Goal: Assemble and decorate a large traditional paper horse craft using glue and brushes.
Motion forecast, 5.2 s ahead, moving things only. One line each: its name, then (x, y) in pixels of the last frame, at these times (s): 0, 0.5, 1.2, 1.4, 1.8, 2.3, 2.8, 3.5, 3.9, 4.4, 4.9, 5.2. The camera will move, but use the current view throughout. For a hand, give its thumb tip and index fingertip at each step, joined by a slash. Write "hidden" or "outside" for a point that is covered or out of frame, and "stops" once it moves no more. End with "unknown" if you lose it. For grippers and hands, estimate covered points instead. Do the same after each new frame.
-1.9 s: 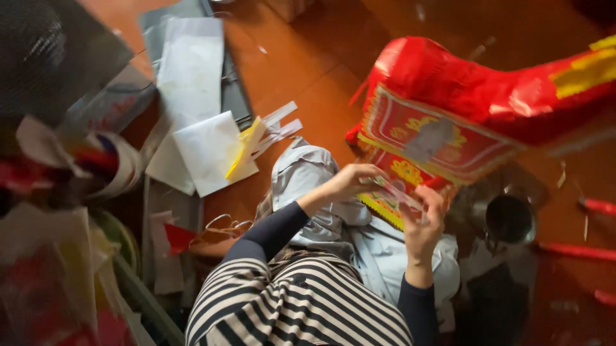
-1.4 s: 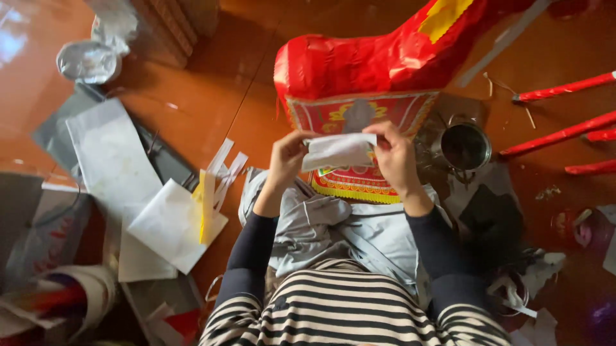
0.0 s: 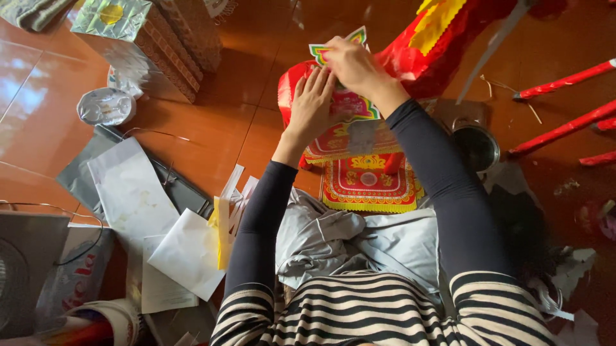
large red paper horse: (375, 94) (375, 94) (375, 94) (375, 94) (375, 94) (375, 94) (334, 114) (341, 121) (370, 109) (382, 114) (377, 105) (376, 100)
pink floral paper cutout: (345, 82) (348, 84) (351, 85) (352, 87) (364, 95) (319, 120) (319, 120) (319, 120) hidden hidden hidden hidden
left hand: (351, 114)/(332, 72) (353, 116)/(333, 67) (340, 118)/(323, 69) (334, 122)/(318, 70) (323, 129)/(313, 78) (348, 177)/(344, 156) (337, 225)/(339, 209) (341, 205)/(337, 196) (332, 162)/(330, 150) (334, 152)/(334, 145) (334, 151)/(332, 142) (331, 150)/(331, 141)
right hand: (334, 58)/(334, 51) (312, 55)/(314, 60) (353, 115)/(355, 76) (357, 117)/(356, 77) (375, 110)/(366, 90) (388, 192)/(388, 183) (367, 183)/(368, 173) (364, 164)/(369, 155) (382, 154)/(396, 142) (391, 155)/(406, 149) (387, 153)/(396, 149) (391, 151)/(395, 149)

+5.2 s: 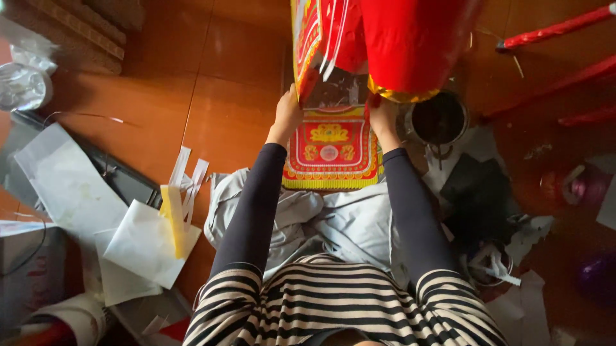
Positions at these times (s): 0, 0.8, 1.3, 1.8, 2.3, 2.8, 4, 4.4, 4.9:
large red paper horse: (348, 34) (359, 10) stops
scalloped red-yellow paper with white back: (480, 302) (480, 302) (480, 302) (480, 302) (566, 338) hidden (325, 227) (305, 206) (302, 209)
thin glue brush: (439, 149) (439, 149) hidden hidden hidden hidden hidden (432, 149) (425, 149)
left hand: (299, 100)/(298, 89) (309, 171)/(305, 160) (320, 180)/(324, 175) (340, 191)/(341, 185) (322, 189)/(322, 184) (319, 193)/(317, 187) (313, 195)/(318, 186) (300, 188)/(305, 183) (297, 193)/(298, 184)
right hand: (368, 96)/(373, 93) (386, 170)/(386, 165) (470, 271)/(471, 274) (489, 307)/(486, 310) (465, 271)/(465, 277) (469, 215)/(472, 214) (388, 164)/(393, 159) (442, 147)/(455, 139) (440, 163)/(442, 150)

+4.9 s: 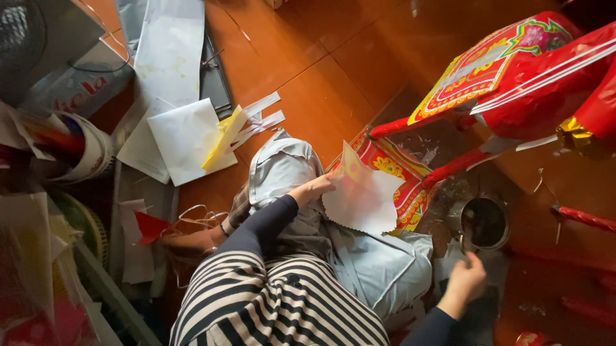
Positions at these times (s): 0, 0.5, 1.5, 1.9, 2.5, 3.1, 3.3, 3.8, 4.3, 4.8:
scalloped red-yellow paper with white back: (362, 195) (366, 197) (378, 194) (375, 197) (382, 194) (381, 196) (379, 194) (380, 192) (385, 193) (375, 193)
thin glue brush: (467, 235) (466, 236) (418, 233) (436, 218) (371, 169) (366, 185) (361, 191) (364, 188) (370, 159) (421, 233)
left hand: (337, 188)/(342, 183) (339, 189)/(349, 184) (356, 188)/(363, 171) (350, 192)/(356, 169) (348, 188)/(353, 166) (350, 185)/(355, 173) (349, 170)/(358, 172) (345, 160)/(360, 170) stops
right hand: (461, 257)/(470, 249) (454, 259)/(449, 255) (427, 254)/(424, 248) (430, 227)/(429, 225) (382, 193)/(380, 187) (377, 206)/(376, 202) (374, 219)/(372, 213) (376, 216)/(374, 208) (384, 187)/(384, 181) (435, 254)/(432, 250)

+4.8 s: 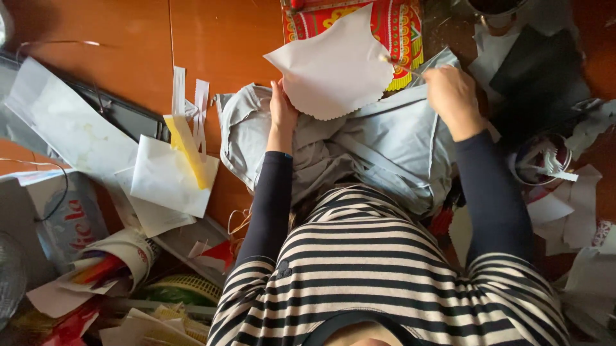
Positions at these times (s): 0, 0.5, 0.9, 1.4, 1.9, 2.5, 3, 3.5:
scalloped red-yellow paper with white back: (332, 67) (333, 67) (334, 76) (309, 77) (297, 84) (261, 98) (299, 92) outside
thin glue brush: (401, 66) (396, 54) (384, 51) (448, 31) (430, 25) (430, 25) (430, 25) hidden
left hand: (273, 81)/(291, 71) (277, 82)/(294, 76) (295, 89)/(291, 77) (281, 83)/(270, 64) (292, 86)/(285, 66) (222, 64)/(229, 46) (206, 11)/(220, 8) outside
right hand: (429, 78)/(423, 76) (422, 67)/(419, 70) (409, 65)/(405, 63) (451, 41)/(453, 26) (273, 41)/(280, 37) (267, 124)/(272, 120) (335, 66)/(336, 68) outside

